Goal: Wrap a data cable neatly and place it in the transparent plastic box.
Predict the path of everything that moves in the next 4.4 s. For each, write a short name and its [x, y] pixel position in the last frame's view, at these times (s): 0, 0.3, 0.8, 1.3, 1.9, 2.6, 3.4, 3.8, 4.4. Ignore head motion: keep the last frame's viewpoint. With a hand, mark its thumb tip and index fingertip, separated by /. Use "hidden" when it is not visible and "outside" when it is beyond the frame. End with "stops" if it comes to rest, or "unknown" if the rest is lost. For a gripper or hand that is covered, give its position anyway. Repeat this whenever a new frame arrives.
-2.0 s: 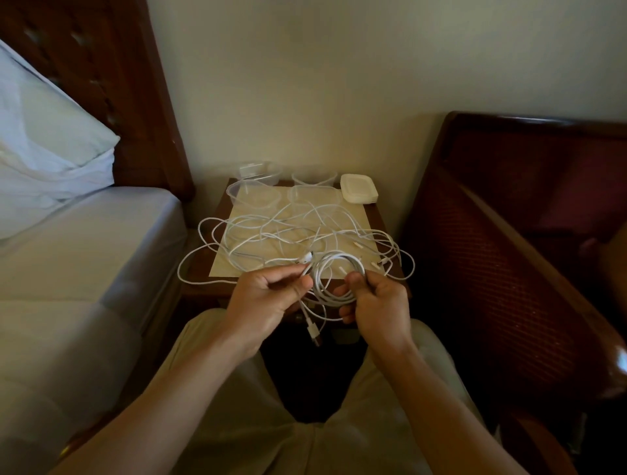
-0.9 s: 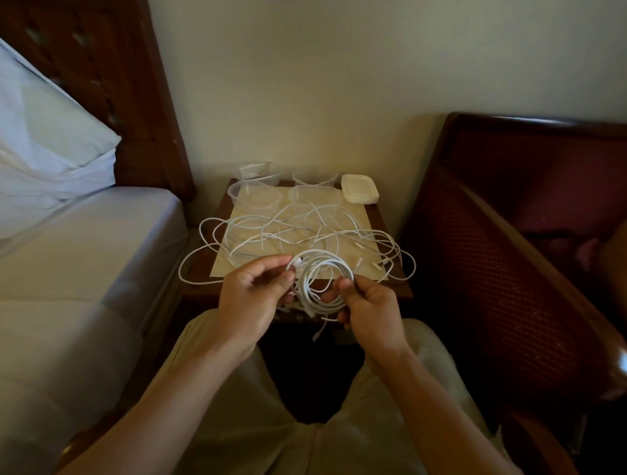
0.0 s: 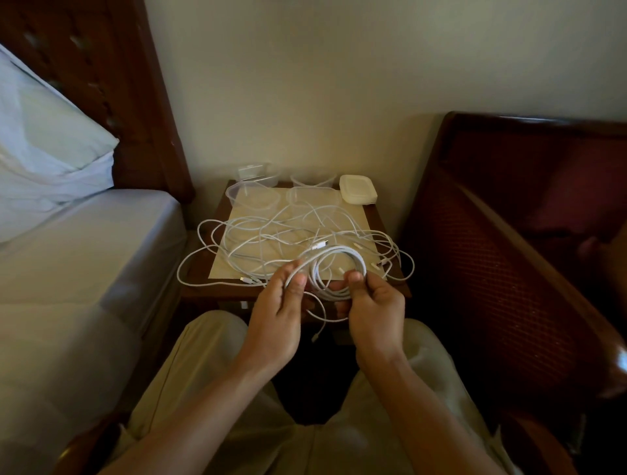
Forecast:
coiled white USB cable: [335, 272] [333, 273] [334, 272] [321, 271] [319, 271] [317, 284] [333, 275] [326, 282] [309, 309]
left hand: [301, 271]/[313, 258] [298, 265]/[324, 257] [303, 277]/[314, 277] [277, 253]/[288, 245] [279, 254]/[290, 247] [293, 285]/[313, 272] [304, 308]/[309, 283] [307, 316]/[302, 278] [290, 273]/[303, 266]
right hand: [355, 273]/[336, 282] [352, 274]/[335, 282] [352, 272]/[336, 276] [342, 274]/[326, 284] [341, 271]/[325, 285] [334, 279]/[319, 292] [352, 272]/[338, 286] [346, 271]/[336, 294] [326, 297]/[320, 316]

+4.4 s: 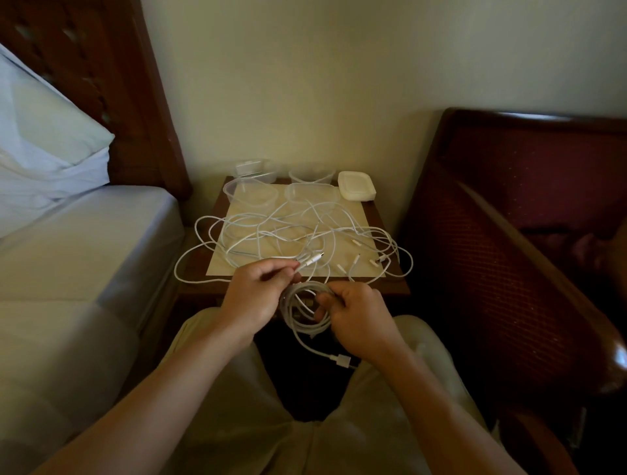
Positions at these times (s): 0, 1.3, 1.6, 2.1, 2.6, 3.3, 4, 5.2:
coiled white USB cable: [308, 306] [286, 278] [297, 273] [304, 284] [314, 281] [318, 286] [326, 279] [317, 285]
left hand: [288, 269]/[301, 262] [255, 255]/[266, 267] [265, 256]/[280, 269] [271, 263]/[286, 273] [287, 261]/[297, 272] [294, 278]/[299, 274] [309, 287]/[311, 284] [307, 292]/[291, 287]
right hand: [324, 294]/[318, 313] [309, 291]/[310, 292] [329, 275]/[322, 275] [327, 295]/[303, 288] [327, 270]/[312, 278] [330, 272]/[320, 281] [334, 265]/[333, 291] [327, 270]/[320, 282]

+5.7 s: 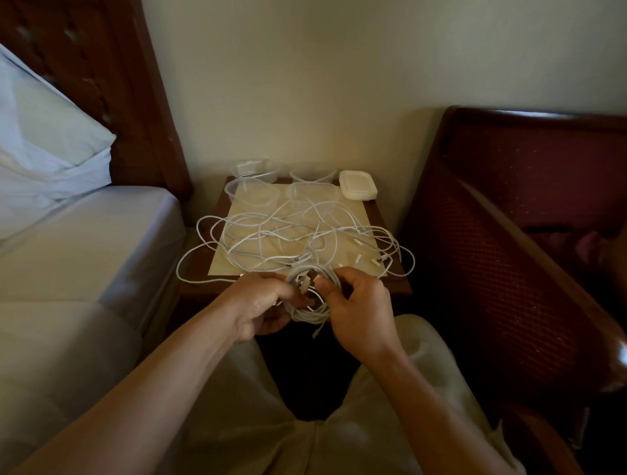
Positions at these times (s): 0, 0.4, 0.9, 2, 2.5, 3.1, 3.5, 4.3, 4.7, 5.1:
coiled white USB cable: [311, 292] [305, 284] [313, 287] [314, 294] [317, 294] [315, 290] [314, 291] [322, 291] [322, 296] [321, 304]
left hand: [306, 306]/[305, 289] [293, 279]/[312, 273] [307, 287]/[309, 281] [308, 283]/[314, 280] [320, 285]/[320, 279] [311, 276]/[315, 275] [314, 276]/[320, 278] [318, 280]/[321, 286] [319, 284]/[323, 286] [319, 294]/[327, 295]
right hand: [320, 277]/[318, 285] [317, 276]/[319, 288] [337, 271]/[328, 272] [331, 276]/[320, 297] [327, 283]/[313, 289] [317, 281]/[320, 272] [327, 274]/[332, 273] [344, 257]/[341, 273] [334, 261]/[331, 281] [333, 266]/[337, 293]

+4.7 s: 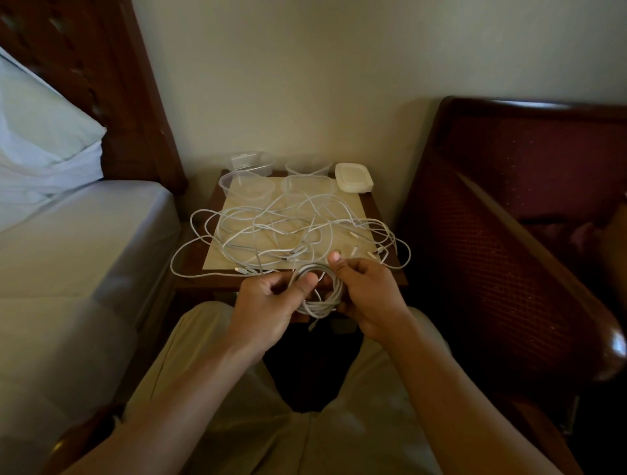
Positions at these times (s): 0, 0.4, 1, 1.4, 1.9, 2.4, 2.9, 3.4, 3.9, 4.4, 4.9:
coiled white USB cable: [316, 289] [315, 297] [315, 292] [322, 295] [313, 295] [315, 294] [324, 289] [323, 288] [319, 287] [337, 226] [336, 192]
left hand: [313, 276]/[317, 278] [313, 286]/[321, 287] [308, 264]/[324, 262] [305, 280]/[326, 273] [306, 267]/[326, 270] [308, 267]/[326, 269] [314, 278]/[317, 271] [311, 282]/[295, 311] [301, 271]/[284, 300] [315, 210]/[304, 231] [302, 180]/[308, 185]
right hand: [329, 253]/[326, 273] [327, 258]/[331, 285] [320, 269]/[341, 280] [335, 260]/[340, 279] [317, 274]/[321, 280] [319, 278]/[319, 284] [337, 273]/[335, 278] [338, 273]/[339, 278] [330, 277]/[332, 280] [347, 227]/[348, 231] [348, 190]/[349, 196]

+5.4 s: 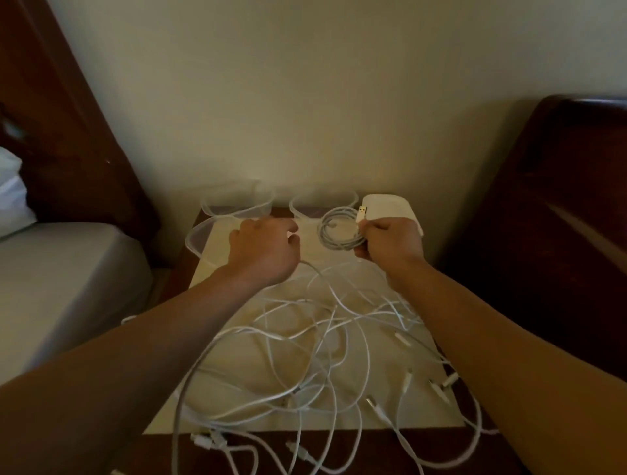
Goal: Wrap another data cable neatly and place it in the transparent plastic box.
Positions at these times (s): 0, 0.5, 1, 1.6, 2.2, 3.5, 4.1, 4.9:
coiled white USB cable: [340, 228] [316, 242] [314, 250] stops
loose white data cable: hidden hidden hidden [399, 314] [369, 319] [321, 271] [393, 307] [372, 343]
left hand: [297, 232]/[298, 226] [293, 243]/[287, 233] [297, 239]/[294, 232] [390, 300]/[404, 263] [343, 307]/[339, 318] [278, 250]/[294, 281] [342, 345]/[350, 296] [309, 322]/[317, 331]
right hand: [363, 222]/[357, 233] [331, 237]/[335, 245] [332, 224]/[342, 231] [429, 316]/[424, 289] [402, 374]/[406, 332] [374, 331]/[397, 280] [367, 304]/[344, 315] [356, 355]/[359, 319]

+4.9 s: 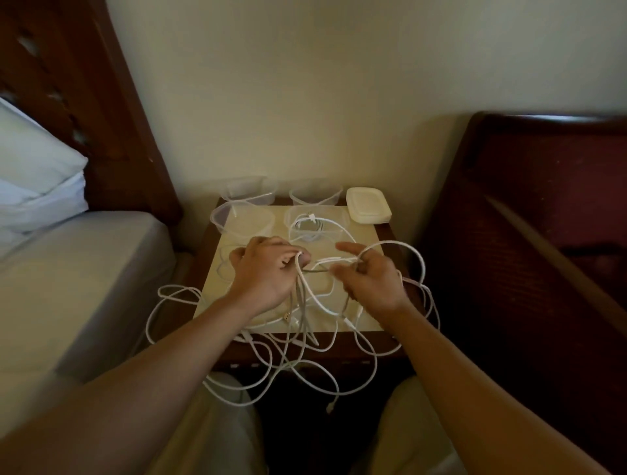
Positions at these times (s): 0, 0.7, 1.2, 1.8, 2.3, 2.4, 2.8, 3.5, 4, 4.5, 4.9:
loose white data cable: [343, 261] [337, 246] [408, 202] [334, 227] [334, 234] [335, 231] [357, 207] [407, 224] [224, 207] [270, 233] [293, 257]
left hand: [304, 251]/[310, 258] [311, 278]/[304, 269] [294, 292]/[291, 259] [298, 194]/[314, 194] [320, 275]/[314, 234] [306, 277]/[311, 248] [285, 287]/[293, 265] [303, 237]/[313, 250] [212, 147]/[230, 143] [231, 213]/[250, 214] [251, 229]/[274, 230]
right hand: [333, 267]/[335, 248] [323, 242]/[318, 253] [384, 186]/[376, 194] [320, 255]/[318, 238] [337, 232]/[328, 244] [343, 232]/[331, 241] [371, 209]/[353, 224] [361, 237]/[348, 230] [330, 288]/[326, 287] [328, 255]/[321, 270] [342, 321]/[352, 330]

